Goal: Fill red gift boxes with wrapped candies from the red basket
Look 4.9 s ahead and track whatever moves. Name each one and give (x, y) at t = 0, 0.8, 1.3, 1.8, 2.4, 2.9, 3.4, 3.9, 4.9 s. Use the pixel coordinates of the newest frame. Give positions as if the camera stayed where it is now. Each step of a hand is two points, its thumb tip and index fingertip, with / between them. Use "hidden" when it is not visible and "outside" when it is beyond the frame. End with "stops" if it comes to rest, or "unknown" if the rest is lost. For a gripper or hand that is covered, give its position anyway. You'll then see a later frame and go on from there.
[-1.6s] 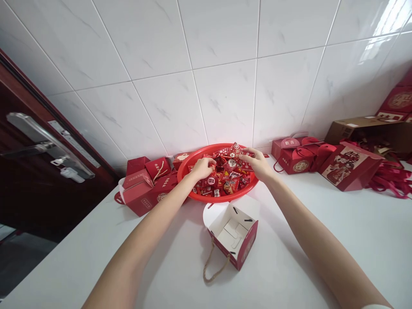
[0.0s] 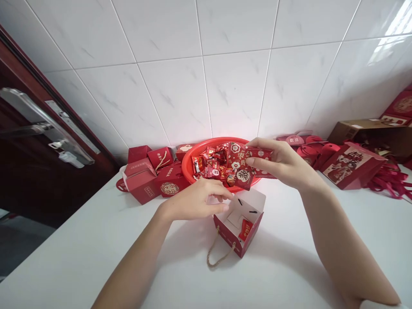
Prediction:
red gift box with rope handles: (239, 225) (239, 227) (239, 228) (238, 228) (240, 235) (241, 240) (248, 231) (257, 221) (252, 230)
bunch of red floral candy packets: (245, 163) (236, 215) (237, 231) (233, 227) (237, 240) (237, 240) hidden hidden hidden
left hand: (228, 208)/(235, 205) (220, 217)/(227, 201) (217, 223)/(223, 207) (214, 225)/(215, 208) (216, 244)/(219, 220) (231, 235)/(232, 214) (245, 220)/(245, 195) (252, 214)/(246, 179) (244, 240)/(239, 206)
right hand: (246, 160)/(243, 158) (243, 200)/(234, 206) (232, 190)/(238, 188) (229, 201)/(232, 201) (258, 198)/(267, 193) (250, 235)/(258, 236) (268, 227)/(265, 224) (273, 207)/(266, 192) (266, 216)/(256, 205)

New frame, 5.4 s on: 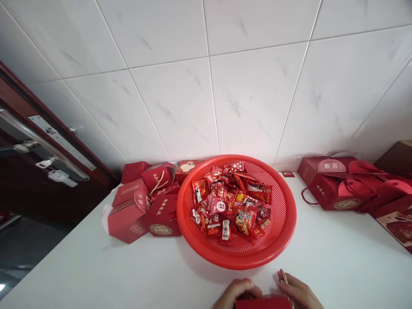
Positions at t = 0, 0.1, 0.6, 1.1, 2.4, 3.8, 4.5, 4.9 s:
red gift box with rope handles: outside outside outside outside hidden (377, 223) (386, 229) outside

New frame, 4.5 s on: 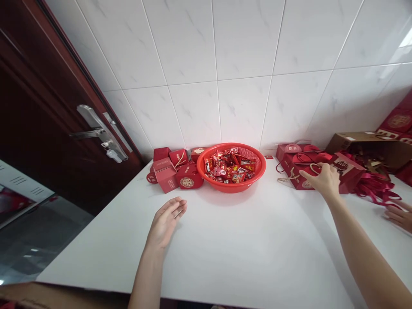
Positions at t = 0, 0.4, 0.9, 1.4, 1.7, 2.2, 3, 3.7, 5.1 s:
red gift box with rounded flaps: (166, 175) (165, 177) (164, 176) (201, 215) (228, 220) (233, 221) (230, 226) (230, 219) (234, 215)
left hand: (180, 203)/(179, 201) (164, 180)/(162, 174) (149, 174)/(152, 171) (196, 189)/(199, 191) (229, 200)/(233, 205) (223, 210)/(227, 201) (214, 221)/(220, 196) (209, 222)/(221, 194) (232, 189)/(241, 177)
right hand: (299, 169)/(312, 165) (289, 180)/(292, 174) (277, 188)/(276, 185) (246, 197)/(242, 195) (226, 214)/(225, 221) (241, 218)/(240, 205) (244, 234)/(241, 199) (242, 212)/(237, 189) (243, 155)/(243, 156)

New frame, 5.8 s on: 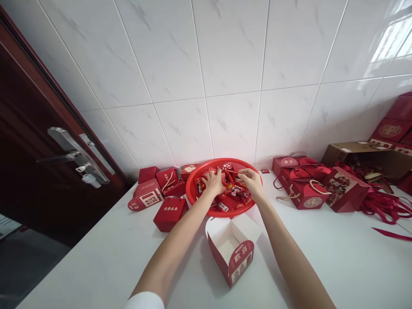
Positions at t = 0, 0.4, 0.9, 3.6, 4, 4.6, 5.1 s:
bunch of red LOVE candy packets: (236, 175) (236, 175) (235, 179) (245, 169) stops
left hand: (225, 189)/(223, 172) (229, 201)/(232, 194) (228, 194)/(230, 186) (224, 192)/(221, 185) (226, 200)/(220, 194) (229, 179)/(226, 183) (221, 184)/(222, 175)
right hand: (238, 174)/(239, 174) (240, 174)/(240, 172) (239, 175)/(240, 175) (249, 164)/(252, 168) (249, 164)/(250, 168) stops

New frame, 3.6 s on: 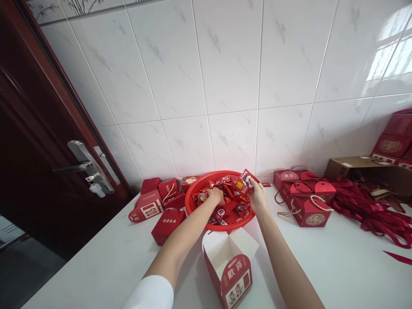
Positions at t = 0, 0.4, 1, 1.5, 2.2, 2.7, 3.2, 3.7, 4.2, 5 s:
left hand: (225, 205)/(222, 198) (226, 214)/(221, 208) (228, 192)/(226, 195) (221, 197)/(223, 188) (219, 229)/(225, 220) (216, 203)/(221, 195) (221, 197)/(221, 190) (223, 193)/(222, 182) (222, 193)/(220, 183) (222, 197)/(221, 191)
right hand: (248, 177)/(251, 181) (248, 177)/(250, 181) (247, 177)/(248, 181) (245, 178)/(247, 182) (244, 178)/(245, 181) (245, 179)/(246, 182) (244, 179)/(245, 182) (242, 179)/(243, 182) stops

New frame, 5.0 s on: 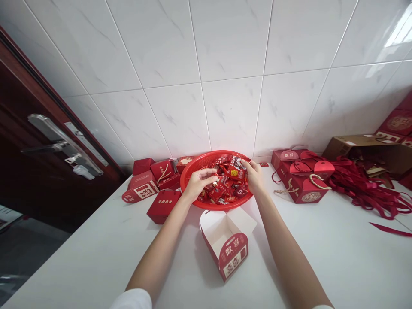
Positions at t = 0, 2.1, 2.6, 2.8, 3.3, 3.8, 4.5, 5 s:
bunch of red LOVE candy packets: (237, 167) (238, 167) (238, 166) (237, 167) (238, 167) (238, 167) (243, 181) (241, 193)
slim red wrapped candy: hidden hidden hidden hidden hidden (227, 173) (217, 198) (221, 249)
left hand: (219, 178)/(218, 171) (221, 195)/(229, 194) (218, 190)/(227, 184) (223, 195)/(229, 192) (234, 185)/(234, 188) (231, 179)/(232, 179) (220, 202)/(220, 200) (214, 235)/(214, 229)
right hand: (240, 159)/(240, 162) (242, 159)/(241, 161) (242, 158)/(241, 160) (242, 159)/(241, 161) (242, 158)/(241, 162) (243, 158)/(242, 161) (243, 167)/(245, 159) (242, 181)/(243, 172)

